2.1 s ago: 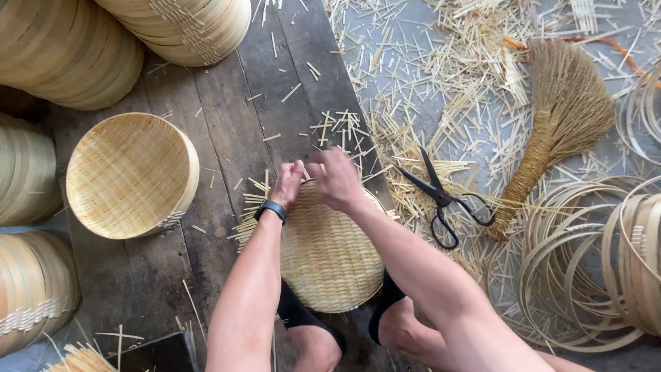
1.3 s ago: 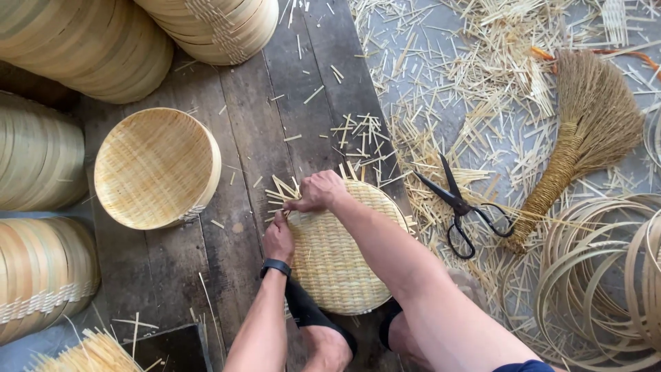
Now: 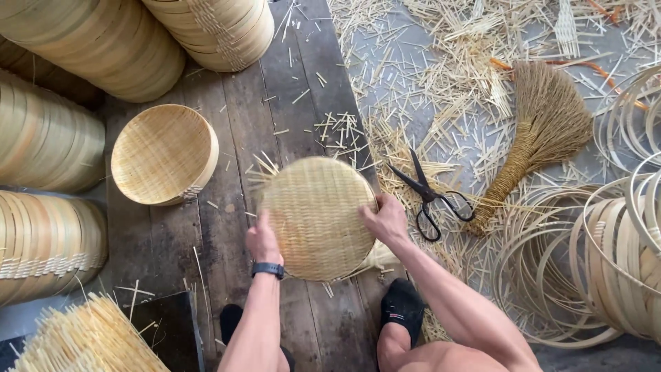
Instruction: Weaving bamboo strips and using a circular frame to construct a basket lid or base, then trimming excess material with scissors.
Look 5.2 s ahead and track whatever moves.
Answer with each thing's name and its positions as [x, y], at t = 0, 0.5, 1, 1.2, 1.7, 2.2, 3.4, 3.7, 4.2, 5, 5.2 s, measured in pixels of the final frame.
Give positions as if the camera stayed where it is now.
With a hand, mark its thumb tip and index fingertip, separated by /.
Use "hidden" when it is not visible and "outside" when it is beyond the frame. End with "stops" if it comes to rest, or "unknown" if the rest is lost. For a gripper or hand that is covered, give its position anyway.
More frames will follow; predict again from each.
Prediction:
round woven bamboo tray: [317, 218] [333, 223] [338, 233] [336, 230] [331, 221] [329, 224] [334, 234] [338, 233] [330, 231] [333, 234] [339, 236]
round wooden mold with two cleats: hidden [334, 223] [337, 233] [336, 229] [331, 221] [329, 224] [335, 234] [339, 233] [330, 231] [333, 234] [339, 236]
black scissors: [428, 194] [428, 194] [432, 184] [438, 193] [418, 215] [394, 198] [404, 197] [394, 190] [387, 189] [400, 194] [381, 186]
left hand: [269, 211]/[271, 226] [256, 217]/[273, 212] [355, 203]/[303, 211] [351, 202]/[300, 207] [358, 224]/[302, 204] [358, 227]/[303, 205] [349, 258]/[329, 196] [350, 263]/[340, 197] [364, 241]/[314, 205] [344, 267]/[335, 204] [349, 272]/[340, 207]
right hand: [364, 210]/[376, 205] [405, 192]/[385, 192] [437, 218]/[463, 192] [448, 225]/[466, 203] [419, 236]/[444, 229] [407, 215]/[422, 203] [411, 204]/[425, 208] [402, 208]/[418, 191] [395, 209]/[411, 187] [419, 206]/[428, 201] [403, 201]/[406, 181]

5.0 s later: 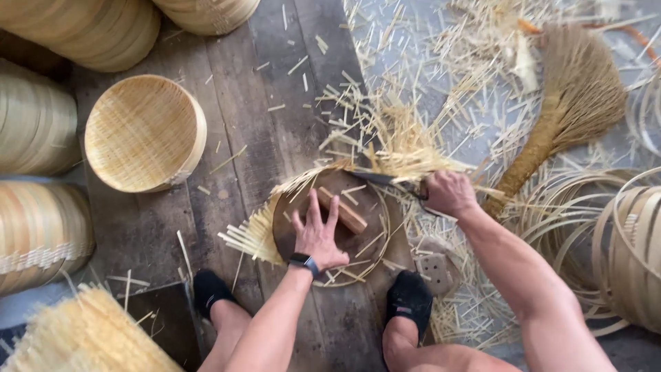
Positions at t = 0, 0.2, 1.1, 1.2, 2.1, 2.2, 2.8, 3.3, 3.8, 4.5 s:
black scissors: [403, 185] [383, 176] [400, 185] [392, 185] [406, 185] [389, 182] [411, 187] [402, 181] [374, 175] [385, 181]
left hand: [342, 258]/[332, 193] [347, 263]/[338, 196] [360, 252]/[341, 194] [359, 253]/[342, 194] [339, 246]/[351, 213] [337, 245]/[351, 215] [329, 252]/[353, 239] [328, 259]/[349, 251] [358, 207]/[302, 203] [353, 233]/[309, 200]
right hand: [423, 192]/[433, 186] [406, 186]/[410, 165] [406, 191]/[423, 166] [408, 184]/[413, 169] [411, 194]/[428, 173] [397, 183]/[407, 166] [408, 190]/[430, 186] [410, 182]/[415, 174] [393, 182]/[401, 160] [413, 188]/[418, 186]

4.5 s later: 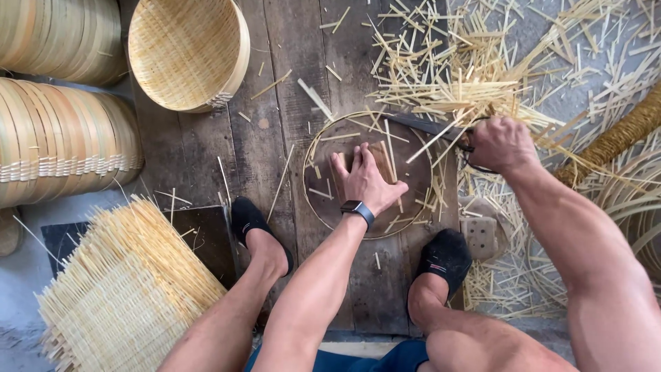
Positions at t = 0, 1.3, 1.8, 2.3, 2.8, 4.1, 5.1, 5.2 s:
round woven bamboo tray: [366, 175] [366, 182] [365, 182] [369, 177] [368, 178] [370, 182] [377, 158] [377, 158]
round wooden mold with two cleats: [366, 176] [366, 182] [365, 182] [369, 177] [368, 179] [369, 183] [376, 159] [376, 159]
black scissors: [449, 131] [446, 136] [505, 145] [584, 89] [554, 122] stops
bunch of bamboo trimmings: [480, 88] [480, 88] [490, 94] [573, 1] outside stops
left hand: [402, 186]/[358, 145] [389, 210]/[382, 155] [387, 210]/[385, 158] [392, 205]/[387, 154] [378, 124]/[377, 108] [325, 150]/[316, 145] [344, 212]/[353, 210] [363, 217]/[365, 209]
right hand: [483, 143]/[489, 141] [464, 150]/[483, 139] [495, 158]/[522, 174] [550, 114]/[584, 134] [552, 163]/[592, 137] [422, 200]/[434, 203] [426, 202]/[426, 199] [422, 202]/[422, 202]

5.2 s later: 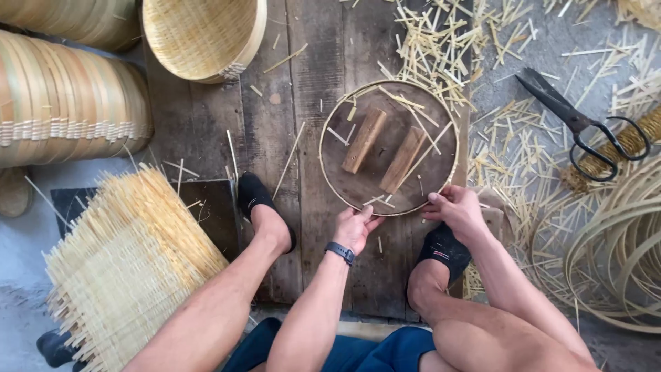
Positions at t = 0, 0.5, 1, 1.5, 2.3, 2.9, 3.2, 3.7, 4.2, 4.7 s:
round woven bamboo tray: [388, 148] [382, 143] [424, 119] [415, 108] [410, 108] [410, 112] [408, 102] [403, 110] [388, 124] [312, 100]
round wooden mold with two cleats: [387, 149] [380, 143] [421, 137] [405, 136] [400, 136] [403, 135] [396, 131] [396, 138] [394, 162] [417, 161]
left hand: [369, 206]/[371, 199] [358, 196]/[352, 188] [396, 165]/[365, 108] [393, 123]/[378, 107] [381, 126]/[374, 105] [393, 119]/[381, 105] [387, 111]/[374, 98] [376, 130]/[368, 106] [357, 127]/[353, 102] [224, 64]/[239, 103]
right hand: [429, 195]/[429, 196] [430, 182]/[449, 172] [427, 138]/[415, 134] [396, 148]/[389, 135] [390, 151]/[384, 135] [379, 162]/[377, 144] [375, 156]/[373, 139] [385, 161]/[384, 143] [407, 185]/[404, 163] [443, 183]/[431, 162]

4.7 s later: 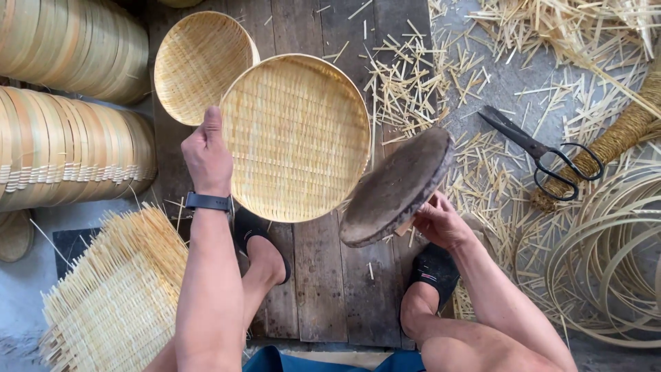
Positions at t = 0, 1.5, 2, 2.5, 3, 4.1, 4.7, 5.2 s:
round woven bamboo tray: [293, 137] [365, 143] [312, 101] [185, 62] [186, 62] [210, 80] stops
round wooden mold with two cleats: [397, 187] [371, 165] [371, 165] [371, 165] [371, 165] [371, 165] hidden hidden
square woven bamboo mat: [116, 300] [116, 300] [116, 300] [116, 300] [116, 300] outside [387, 162] [382, 164]
left hand: [212, 110]/[226, 143] [369, 221]/[378, 200] [309, 173]/[310, 164] [221, 110]/[223, 102] [226, 116]/[214, 95] outside [402, 240]/[409, 214] [312, 176]/[304, 170]
right hand: [420, 206]/[408, 187] [411, 234]/[406, 229] [411, 240]/[408, 235] [414, 240]/[410, 236] [410, 241]/[407, 235] [412, 237]/[408, 233] [461, 175]/[460, 172] [450, 174]/[452, 162]

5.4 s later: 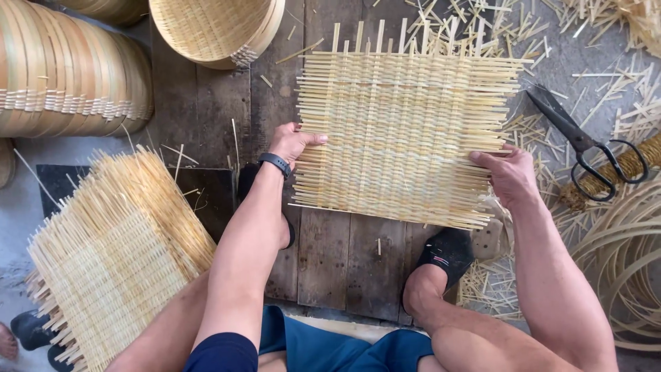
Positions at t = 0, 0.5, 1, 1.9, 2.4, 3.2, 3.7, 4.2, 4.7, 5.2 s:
square woven bamboo mat: [401, 134] [394, 135] [388, 141] [402, 137] stops
bamboo hoop: hidden hidden outside [528, 201] [490, 229] [435, 97] [409, 112] [400, 123] [399, 130] [403, 131]
left hand: [325, 138]/[319, 131] [325, 140]/[316, 131] [325, 143]/[291, 123] [490, 148]/[497, 111] [406, 81]/[409, 148] [316, 81]/[341, 78] [300, 77]/[311, 93] [326, 115]/[323, 107] [329, 129]/[324, 123] [331, 130]/[326, 122]
right hand: [473, 155]/[477, 143] [510, 151]/[538, 137] outside [559, 129]/[578, 96] [428, 132]/[475, 137] [587, 72]/[561, 61] [521, 94]/[516, 72] [472, 131]/[479, 113] [475, 137]/[484, 127] [477, 138]/[485, 134]

